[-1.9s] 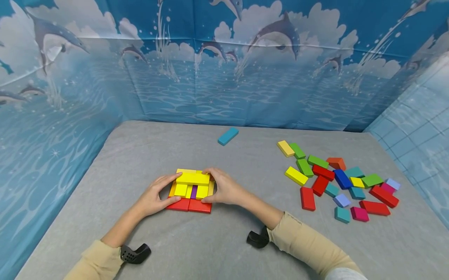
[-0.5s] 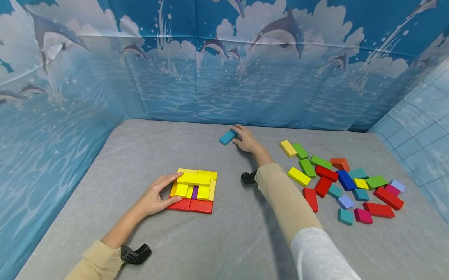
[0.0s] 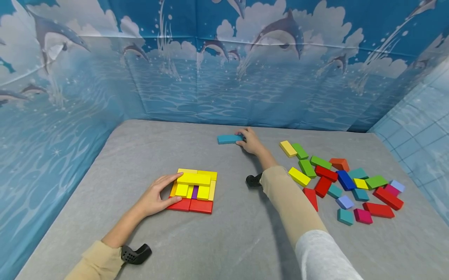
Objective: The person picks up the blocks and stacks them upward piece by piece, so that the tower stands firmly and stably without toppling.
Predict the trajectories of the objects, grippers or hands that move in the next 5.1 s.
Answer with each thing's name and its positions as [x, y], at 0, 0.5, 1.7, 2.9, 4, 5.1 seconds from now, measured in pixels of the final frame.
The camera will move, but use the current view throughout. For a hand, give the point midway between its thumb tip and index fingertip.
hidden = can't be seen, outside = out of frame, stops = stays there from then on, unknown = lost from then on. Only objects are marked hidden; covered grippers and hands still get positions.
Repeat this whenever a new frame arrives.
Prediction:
long teal-blue block: [230, 139] [216, 149] [191, 191] [190, 196] stops
bright yellow block: [299, 177] [299, 177] [299, 177] hidden [294, 176] [196, 180]
right hand: [243, 138] [231, 151] [205, 189] [264, 163] [300, 175] [200, 181]

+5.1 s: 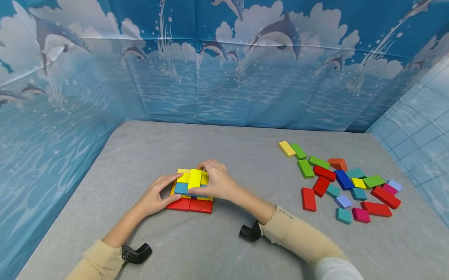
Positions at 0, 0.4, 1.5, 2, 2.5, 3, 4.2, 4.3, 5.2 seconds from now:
red rectangular block: [309, 199] [309, 199] [309, 199] [308, 198] [256, 185] [205, 178] [198, 183] stops
right hand: [200, 180] [193, 181] [303, 192] [314, 199] [262, 187] [210, 180] [244, 147] [264, 140] [287, 151]

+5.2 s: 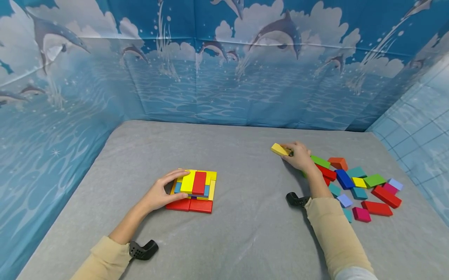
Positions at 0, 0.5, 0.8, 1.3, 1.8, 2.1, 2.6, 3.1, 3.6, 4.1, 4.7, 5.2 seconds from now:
pale yellow block: [281, 150] [223, 160] [200, 169] [195, 172] stops
green rectangular block: [298, 150] [298, 150] [298, 150] [298, 150] [298, 150] [298, 150] [298, 149] [296, 150] [245, 156] [197, 182] [193, 184] [193, 185]
right hand: [287, 151] [232, 161] [210, 170] [203, 174] [203, 174] [220, 160] [301, 147] [305, 151] [256, 158] [208, 184] [203, 188] [205, 183]

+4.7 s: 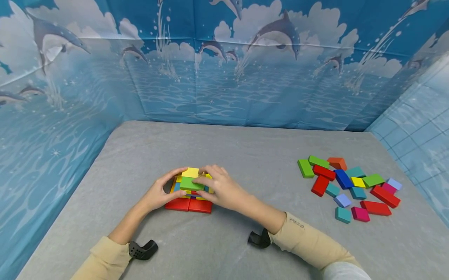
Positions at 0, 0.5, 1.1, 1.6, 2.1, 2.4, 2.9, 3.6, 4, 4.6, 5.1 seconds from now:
green rectangular block: [305, 168] [305, 168] [305, 168] [305, 167] [294, 169] [256, 163] [197, 170] [194, 170] stops
right hand: [202, 187] [204, 182] [225, 171] [307, 166] [301, 171] [266, 166] [208, 172] [204, 172] [204, 174] [262, 146] [328, 157]

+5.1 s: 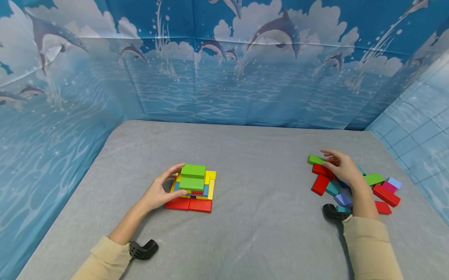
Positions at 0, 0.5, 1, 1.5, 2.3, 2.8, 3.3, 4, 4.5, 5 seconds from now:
green rectangular block: [316, 160] [317, 160] [307, 158] [295, 155] [198, 182] [193, 182] stops
right hand: [328, 156] [331, 162] [319, 158] [304, 155] [209, 184] [203, 184] [204, 178] [261, 158] [334, 167] [333, 169]

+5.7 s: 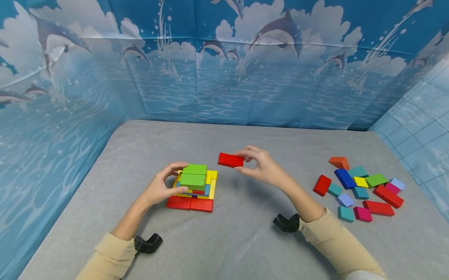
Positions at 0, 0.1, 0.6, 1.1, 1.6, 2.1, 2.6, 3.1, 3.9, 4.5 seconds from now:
red rectangular block: [231, 160] [215, 163] [195, 166] stops
red rectangular block: [322, 185] [322, 185] [322, 185] [322, 185] [322, 185] [322, 185] [310, 179] [241, 169] [195, 178] [193, 178]
right hand: [243, 163] [226, 165] [206, 168] [213, 165] [306, 164] [330, 182] [321, 179] [255, 172] [208, 181] [205, 175]

